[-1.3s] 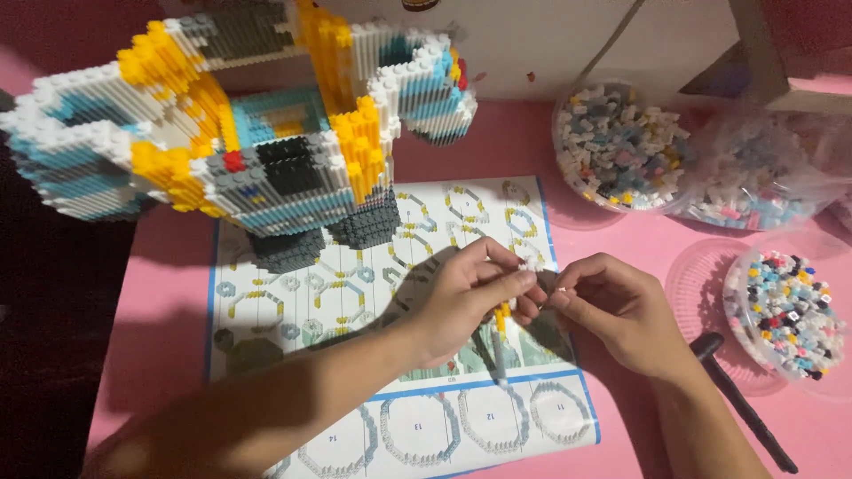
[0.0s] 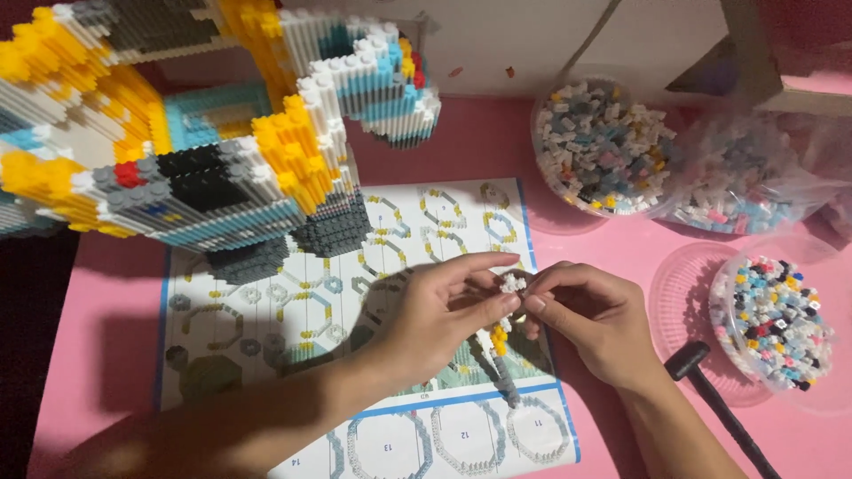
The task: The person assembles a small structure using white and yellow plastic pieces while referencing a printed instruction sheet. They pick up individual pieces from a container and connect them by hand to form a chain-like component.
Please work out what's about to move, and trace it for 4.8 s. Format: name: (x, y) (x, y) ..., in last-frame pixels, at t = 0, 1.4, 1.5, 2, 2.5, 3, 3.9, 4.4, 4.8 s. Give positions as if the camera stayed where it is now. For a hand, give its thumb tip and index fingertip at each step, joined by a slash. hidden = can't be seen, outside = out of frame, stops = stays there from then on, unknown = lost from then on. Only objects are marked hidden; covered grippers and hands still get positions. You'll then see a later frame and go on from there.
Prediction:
white, yellow and grey block chain: (499, 335) (511, 345) (511, 345) (513, 347) (513, 348) (513, 349) (511, 362) (492, 370) (488, 368)
left hand: (511, 302)/(514, 269) (516, 317)/(519, 282) (517, 317)/(519, 283) (516, 321)/(519, 287) (516, 322)/(518, 289) (518, 322)/(518, 291) (519, 325)/(518, 305) (519, 327)/(519, 318) (516, 327)/(515, 320)
right hand: (527, 304)/(527, 294) (526, 309)/(532, 299) (527, 309)/(533, 299) (527, 307)/(533, 299) (526, 311)/(532, 301) (523, 313)/(529, 302) (535, 315)/(534, 311) (536, 315)/(532, 320) (540, 316)/(540, 324)

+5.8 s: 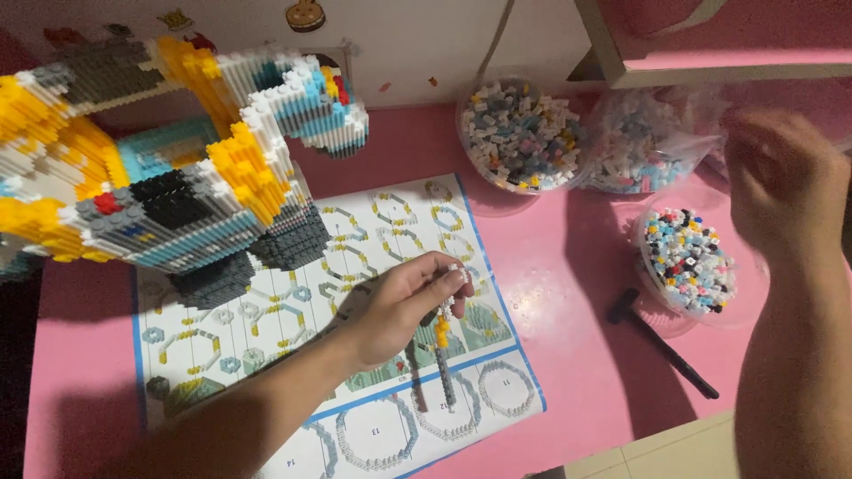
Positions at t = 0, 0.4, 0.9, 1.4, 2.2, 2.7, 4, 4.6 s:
white, yellow and grey block chain: (442, 331) (441, 329) (439, 343) (437, 325) (441, 308) (442, 316) (440, 326) (433, 329)
left hand: (459, 277)/(470, 284) (463, 283)/(468, 291) (466, 299)/(475, 304) (462, 275)/(470, 280) (462, 269)/(466, 257) (465, 275)/(472, 257) (467, 285)/(467, 271) (463, 280)/(471, 268)
right hand: (731, 146)/(714, 142) (663, 139)/(649, 147) (657, 133)/(662, 147) (558, 254)/(552, 235) (481, 281)/(478, 270) (483, 280)/(481, 272) (481, 280)/(479, 281) (481, 277)/(479, 285)

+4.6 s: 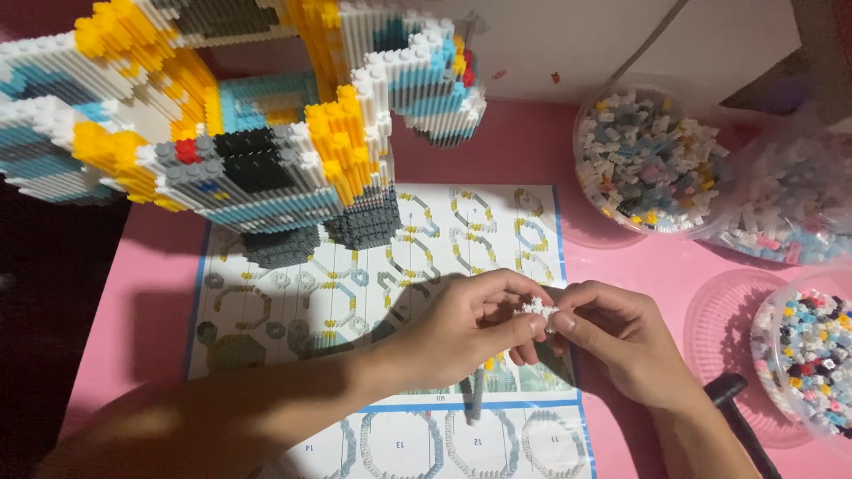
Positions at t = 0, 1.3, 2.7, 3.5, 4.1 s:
left hand: (540, 320)/(550, 306) (534, 317)/(556, 296) (538, 308)/(558, 289) (524, 283)/(559, 288) (531, 301)/(557, 289)

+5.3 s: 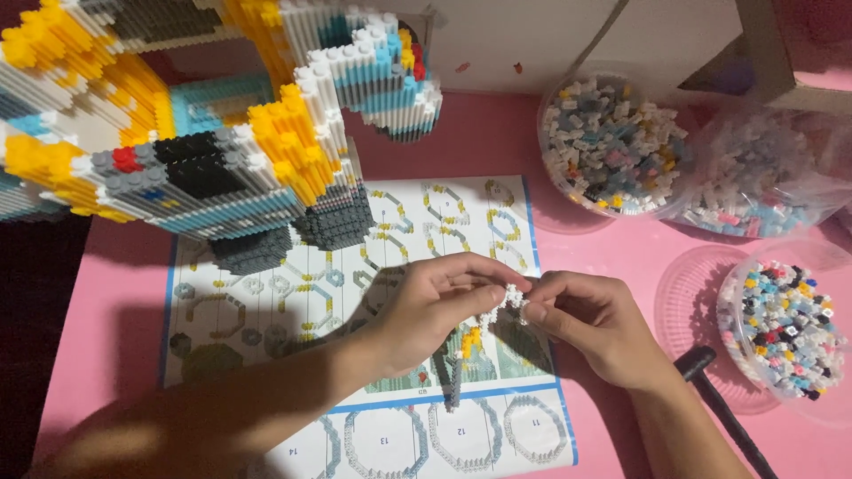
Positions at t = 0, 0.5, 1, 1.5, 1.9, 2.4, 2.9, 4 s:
left hand: (505, 293)/(525, 277) (507, 293)/(523, 280) (512, 301)/(520, 281) (512, 303)/(517, 285) (511, 304)/(515, 286) (512, 303)/(516, 286) (512, 304)/(516, 289) (517, 311)/(518, 293)
right hand: (532, 312)/(517, 313) (537, 309)/(522, 315) (533, 311)/(519, 317) (530, 315)/(519, 323) (529, 316)/(521, 325) (526, 314)/(518, 325) (528, 316)/(523, 330) (519, 317)/(505, 316)

